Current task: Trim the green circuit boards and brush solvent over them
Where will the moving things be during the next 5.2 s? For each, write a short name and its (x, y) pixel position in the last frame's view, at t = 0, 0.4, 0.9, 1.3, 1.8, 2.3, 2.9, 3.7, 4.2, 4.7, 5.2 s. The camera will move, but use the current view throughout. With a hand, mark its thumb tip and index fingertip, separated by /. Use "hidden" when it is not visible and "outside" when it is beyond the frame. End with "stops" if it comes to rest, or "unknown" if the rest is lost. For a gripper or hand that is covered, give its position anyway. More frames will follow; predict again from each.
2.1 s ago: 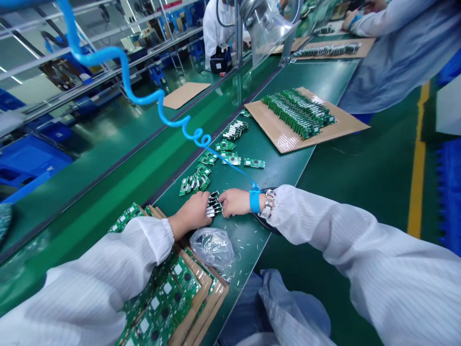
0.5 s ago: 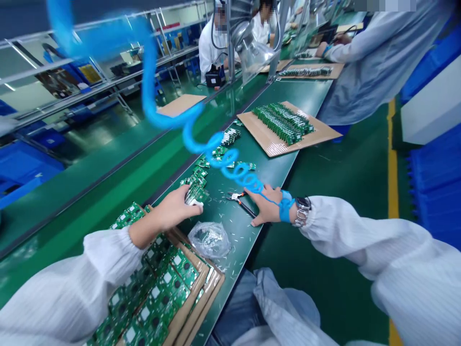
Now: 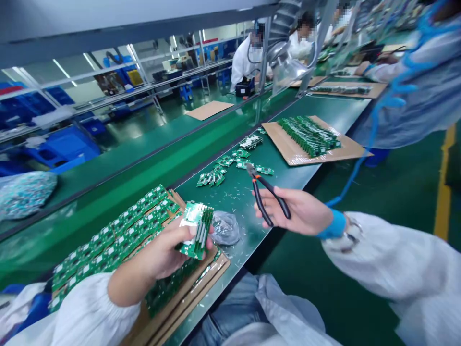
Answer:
black and orange cutting pliers: (262, 188) (257, 262) (237, 239) (235, 238) (243, 238) (248, 237) (251, 243) (246, 240) (245, 241) (252, 243) (250, 252)
stack of green circuit boards: (197, 230) (200, 261) (205, 255) (206, 252) (214, 258) (219, 259) (218, 263) (223, 257) (220, 269) (217, 269) (213, 285)
left hand: (200, 231)/(205, 236) (207, 266)/(211, 257) (217, 266)/(213, 248) (216, 261)/(210, 251) (226, 249)/(225, 247) (228, 273)/(233, 242) (225, 281)/(233, 246) (236, 267)/(234, 246) (230, 268)/(235, 252) (232, 292)/(230, 252) (224, 318)/(215, 247)
right hand: (275, 186)/(250, 197) (279, 318)/(243, 281) (251, 242)/(238, 214) (247, 238)/(238, 218) (260, 255)/(251, 245) (263, 243)/(251, 215) (269, 241)/(251, 217) (263, 240)/(252, 225) (264, 249)/(250, 228) (268, 245)/(253, 221) (267, 245)/(250, 222)

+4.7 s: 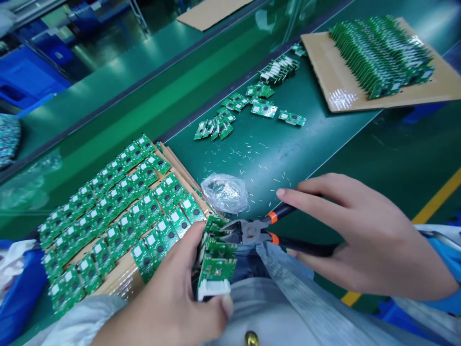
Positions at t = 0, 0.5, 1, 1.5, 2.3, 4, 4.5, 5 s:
black and orange cutting pliers: (271, 230) (270, 248) (253, 240) (249, 234) (299, 230) (262, 245) (266, 227) (251, 219)
stack of green circuit boards: (216, 259) (210, 280) (208, 270) (214, 260) (237, 270) (224, 297) (227, 287) (220, 280)
left hand: (238, 299)/(236, 234) (225, 328)/(214, 227) (235, 297)/(190, 217) (242, 291)/(224, 231) (270, 310)/(242, 244) (232, 342)/(204, 248) (252, 340)/(202, 244) unknown
right hand: (295, 233)/(276, 198) (296, 236)/(275, 204) (285, 231)/(263, 203) (282, 232)/(263, 206) (330, 234)/(301, 202) (291, 237)/(268, 211) (296, 234)/(264, 190) (273, 221)/(246, 187)

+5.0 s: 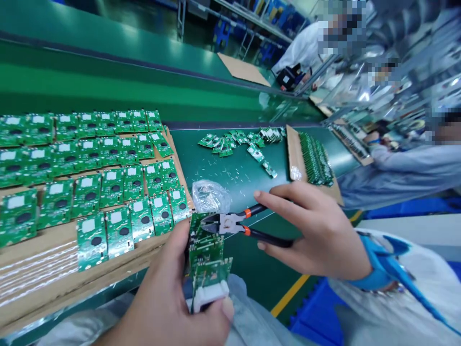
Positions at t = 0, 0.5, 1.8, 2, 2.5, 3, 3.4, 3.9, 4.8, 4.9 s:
black and orange cutting pliers: (246, 223) (239, 223) (253, 239) (255, 232) (250, 234) (244, 231) (240, 234) (248, 188) (244, 196) (244, 196)
stack of green circuit boards: (199, 274) (201, 261) (218, 254) (218, 262) (216, 274) (218, 272) (217, 255) (198, 293) hidden hidden
right hand: (261, 230)/(255, 195) (249, 228)/(246, 198) (270, 249)/(256, 223) (271, 243)/(263, 213) (264, 238)/(259, 209) (258, 234)/(254, 210) (257, 244)/(247, 222) (250, 201)/(258, 183) unknown

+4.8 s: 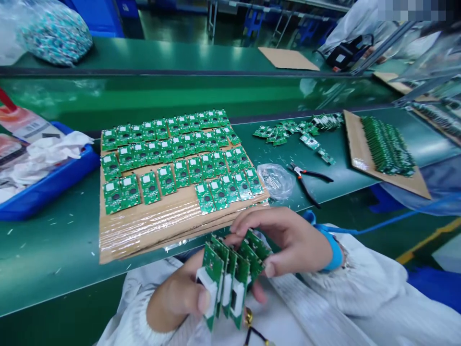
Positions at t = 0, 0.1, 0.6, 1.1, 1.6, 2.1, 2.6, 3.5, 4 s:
stack of green circuit boards: (230, 276) (215, 279) (150, 282) (118, 292) (112, 287) (122, 272) (138, 272) (106, 289) (112, 281)
small green circuit board: hidden hidden (187, 251) (191, 205) (186, 205) (188, 200) stops
small green circuit board: hidden hidden hidden hidden hidden (139, 264) (158, 263) (176, 212) (171, 206)
left hand: (219, 296)/(263, 261) (193, 300)/(244, 250) (132, 287)/(156, 276) (97, 304)/(149, 255) (89, 298)/(154, 234) (102, 281)/(158, 226) (122, 272)/(161, 236) (93, 296)/(147, 254) (101, 284)/(160, 234)
right hand: (263, 281)/(238, 239) (245, 282)/(225, 241) (186, 288)/(186, 245) (187, 203)/(193, 184) (190, 206)/(196, 195) (166, 245)/(171, 224) (159, 283)/(161, 270) (179, 204)/(173, 196) (177, 231)/(173, 230)

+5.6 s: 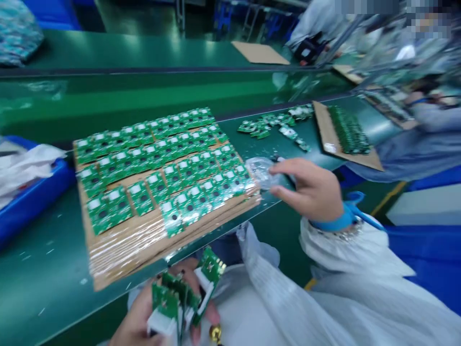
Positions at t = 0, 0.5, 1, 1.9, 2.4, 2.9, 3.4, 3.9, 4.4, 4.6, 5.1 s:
black and orange cutting pliers: (282, 165) (280, 162) (314, 164) (300, 191) (296, 190) (296, 186) (289, 166) stops
stack of green circuit boards: hidden hidden (265, 217) (279, 212) (287, 210) (279, 201) (286, 214) (183, 297) outside (91, 343) (129, 329)
small green circuit board: hidden hidden hidden hidden hidden hidden (301, 210) (225, 213) (160, 228) (148, 232) (148, 232)
right hand: (265, 184)/(262, 170) (282, 179)/(286, 156) (329, 164)/(297, 167) (303, 194)/(305, 170) (301, 191)/(304, 172) (308, 195)/(295, 184) (298, 185)/(293, 170) (223, 199)/(232, 204) (156, 213)/(162, 206) (154, 247)/(148, 242) (152, 310)/(170, 302)

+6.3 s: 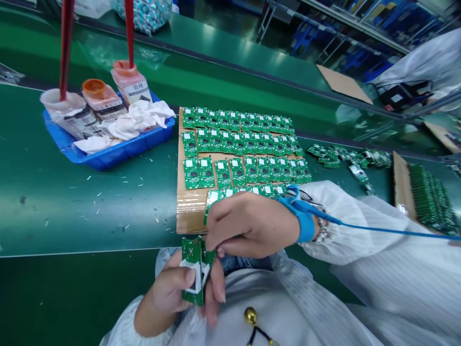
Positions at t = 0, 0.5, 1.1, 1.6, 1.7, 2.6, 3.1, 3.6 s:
stack of green circuit boards: (196, 270) (203, 286) (208, 293) (170, 276) (145, 268) (188, 240) (196, 242) (167, 213)
small green circuit board: (207, 267) (214, 284) (215, 291) (226, 307) (207, 249) (192, 206) stops
left hand: (200, 271)/(227, 262) (213, 280)/(254, 270) (199, 281)/(215, 279) (165, 264)/(171, 269) (139, 258)/(146, 261) (193, 242)/(194, 236) (203, 240)/(202, 234) (168, 209)/(164, 213)
right hand: (218, 246)/(209, 252) (224, 275)/(213, 275) (228, 315)/(237, 307) (227, 287)/(235, 301) (209, 225)/(213, 233) (311, 199)/(300, 195) (334, 216)/(318, 210) (329, 220)/(309, 216)

